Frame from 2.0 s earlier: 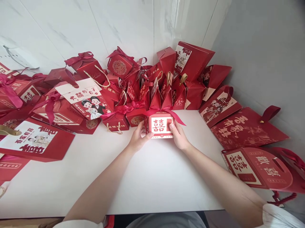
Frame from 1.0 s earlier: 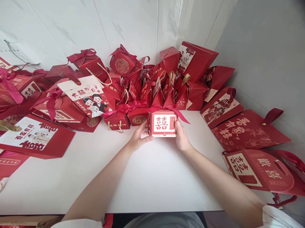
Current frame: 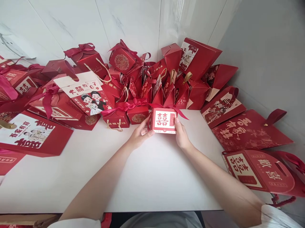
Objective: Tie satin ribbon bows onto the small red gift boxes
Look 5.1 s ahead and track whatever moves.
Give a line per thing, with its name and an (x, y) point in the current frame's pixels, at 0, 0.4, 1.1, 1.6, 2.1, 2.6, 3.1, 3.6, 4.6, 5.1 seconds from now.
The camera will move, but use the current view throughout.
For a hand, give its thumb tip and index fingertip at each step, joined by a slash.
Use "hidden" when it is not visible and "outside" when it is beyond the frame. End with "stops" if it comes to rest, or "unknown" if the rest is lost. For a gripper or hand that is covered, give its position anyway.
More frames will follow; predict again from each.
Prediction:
red double-happiness gift box with satin bow and cord handles: (163, 120) (163, 121) (157, 121) (162, 126) (162, 125) (164, 118) (161, 124) (153, 123) (155, 122) (156, 122)
left hand: (154, 131)/(152, 115) (154, 132)/(152, 115) (149, 127)/(150, 117) (152, 129)/(155, 118) (152, 129)/(155, 118) (164, 141)/(154, 116) (155, 139)/(150, 116) (137, 124)/(150, 121) unknown
right hand: (176, 117)/(166, 116) (177, 119)/(168, 114) (173, 138)/(177, 113) (173, 128)/(173, 110) (173, 127)/(174, 110) (170, 134)/(186, 110) (173, 130)/(172, 116) (169, 133)/(168, 113) (167, 137)/(167, 123) (169, 124)/(164, 119)

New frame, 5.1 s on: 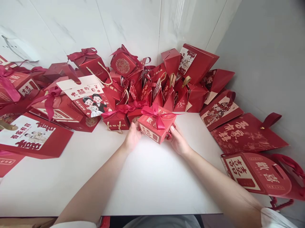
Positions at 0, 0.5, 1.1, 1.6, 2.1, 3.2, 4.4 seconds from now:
red double-happiness gift box with satin bow and cord handles: (156, 124) (167, 119) (167, 121) (156, 133) (156, 132) (161, 128) (153, 137)
left hand: (134, 123)/(146, 120) (144, 133)/(156, 120) (146, 127)/(151, 117) (141, 122)/(141, 123) (136, 116)/(140, 125) (125, 115)/(117, 124) (141, 152)/(144, 126)
right hand: (169, 126)/(164, 121) (171, 125)/(161, 132) (169, 128)/(166, 128) (169, 126)/(170, 121) (181, 121)/(181, 111) (196, 115)/(194, 111) (166, 130)/(162, 125)

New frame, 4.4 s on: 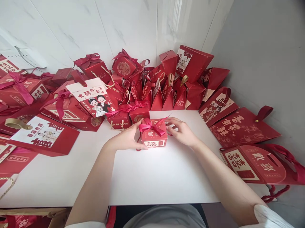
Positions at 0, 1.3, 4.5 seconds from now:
left hand: (142, 146)/(145, 123) (147, 151)/(137, 116) unknown

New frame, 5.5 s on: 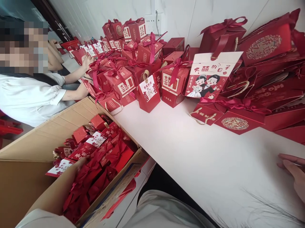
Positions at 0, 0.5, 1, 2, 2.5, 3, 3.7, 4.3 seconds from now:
small red gift box with round gold emblem and satin bow: (238, 118) (238, 118) (238, 118) (239, 123) (236, 140) (236, 136) (237, 136) (234, 135)

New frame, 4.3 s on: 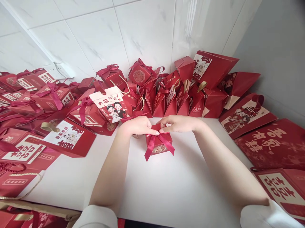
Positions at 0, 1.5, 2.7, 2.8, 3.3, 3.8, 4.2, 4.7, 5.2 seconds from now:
small red gift box with round gold emblem and satin bow: (158, 141) (162, 140) (163, 140) (162, 139) (160, 134) (164, 140) stops
left hand: (161, 135)/(145, 132) (164, 131)/(150, 134) (161, 130)/(150, 135) (160, 130)/(149, 135) (156, 123)/(149, 128) (158, 129)/(151, 134) (157, 128)/(148, 135) (159, 123)/(148, 129) (165, 131)/(163, 130)
right hand: (160, 132)/(164, 134) (160, 125)/(165, 129) (165, 129)/(172, 129) (166, 129)/(172, 129) (168, 122)/(174, 126) (170, 128)/(174, 130) (170, 128)/(174, 131) (166, 122)/(172, 127) (162, 119)/(169, 127)

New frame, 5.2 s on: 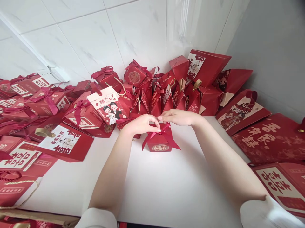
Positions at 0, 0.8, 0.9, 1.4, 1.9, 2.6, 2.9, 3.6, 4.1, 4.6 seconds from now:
small red gift box with round gold emblem and satin bow: (160, 139) (160, 144) (155, 146) (159, 141) (162, 140) (158, 135) stops
left hand: (162, 131)/(160, 131) (155, 131)/(156, 131) (155, 130)/(155, 132) (158, 129)/(144, 134) (161, 135)/(156, 130) (158, 130)/(158, 128) (157, 130)/(158, 128) (161, 126)/(158, 129) (161, 130)/(159, 130) (162, 124)/(162, 125)
right hand: (158, 120)/(165, 127) (158, 143)/(150, 141) (157, 145)/(148, 145) (171, 140)/(172, 143) (169, 131)/(169, 127) (173, 128)/(172, 131) (174, 135)/(174, 138) (174, 136)/(175, 139) (173, 134)/(181, 135) (167, 120)/(169, 123)

